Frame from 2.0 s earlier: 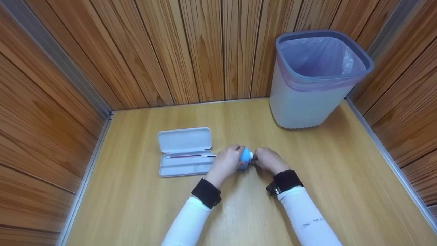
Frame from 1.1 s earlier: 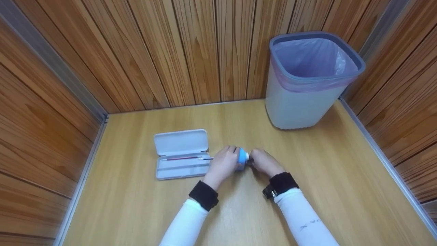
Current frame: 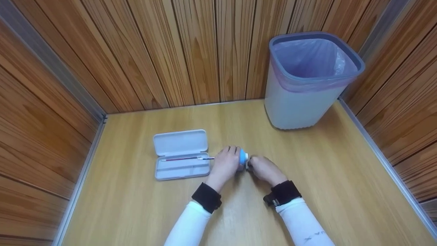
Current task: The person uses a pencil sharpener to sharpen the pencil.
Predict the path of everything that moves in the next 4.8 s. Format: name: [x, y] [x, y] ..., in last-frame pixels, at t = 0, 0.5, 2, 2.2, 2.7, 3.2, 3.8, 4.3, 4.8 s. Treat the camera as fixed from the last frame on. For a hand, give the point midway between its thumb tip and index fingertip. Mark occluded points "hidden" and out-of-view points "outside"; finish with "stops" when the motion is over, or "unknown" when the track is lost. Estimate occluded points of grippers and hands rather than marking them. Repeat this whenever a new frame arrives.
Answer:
right hand: [253, 167] [252, 170] [254, 164] [254, 162] [254, 157] [254, 155] [253, 150] [252, 146] [251, 144]

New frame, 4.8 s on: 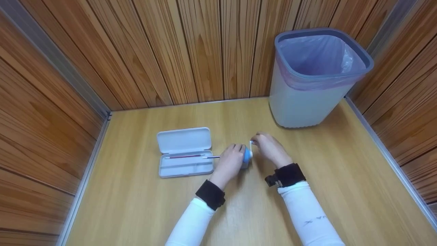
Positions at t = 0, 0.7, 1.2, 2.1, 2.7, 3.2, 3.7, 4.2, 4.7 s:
right hand: [255, 143] [254, 143] [255, 145] [255, 151] [257, 158] [257, 160] [258, 160] [257, 164] [256, 169]

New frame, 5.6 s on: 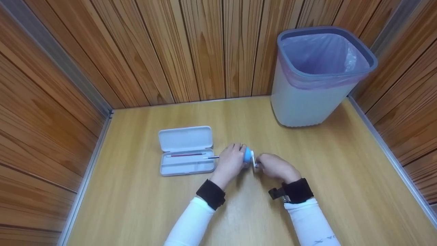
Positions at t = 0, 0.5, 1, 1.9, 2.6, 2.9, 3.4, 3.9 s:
right hand: [260, 167] [261, 163] [261, 159] [259, 151] [258, 145] [257, 144] stops

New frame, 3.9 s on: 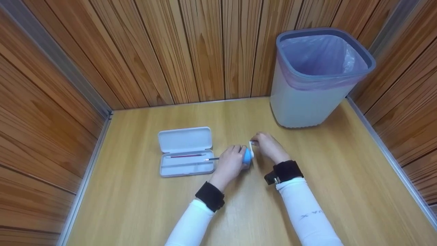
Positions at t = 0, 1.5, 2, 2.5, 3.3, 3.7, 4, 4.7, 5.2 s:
right hand: [255, 143] [257, 156] [258, 160] [257, 164] [258, 168] [258, 167] [258, 168] [260, 169] [261, 163]

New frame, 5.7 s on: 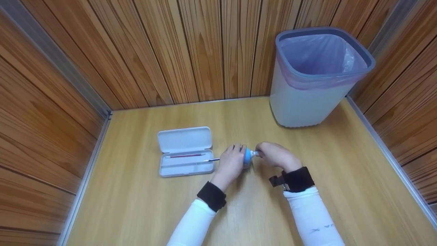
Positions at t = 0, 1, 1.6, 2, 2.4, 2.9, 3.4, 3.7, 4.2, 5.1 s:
right hand: [259, 156] [257, 147] [256, 144] [256, 142] [255, 141] [254, 143] [254, 145] [254, 149] [258, 156] [257, 163]

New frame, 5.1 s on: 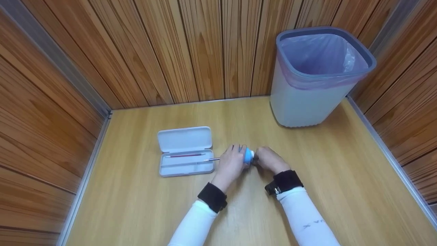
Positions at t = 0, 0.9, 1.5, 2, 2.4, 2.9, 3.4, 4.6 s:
right hand: [258, 163] [258, 169] [261, 167] [260, 160] [259, 155] [258, 149] [257, 145] [255, 142]

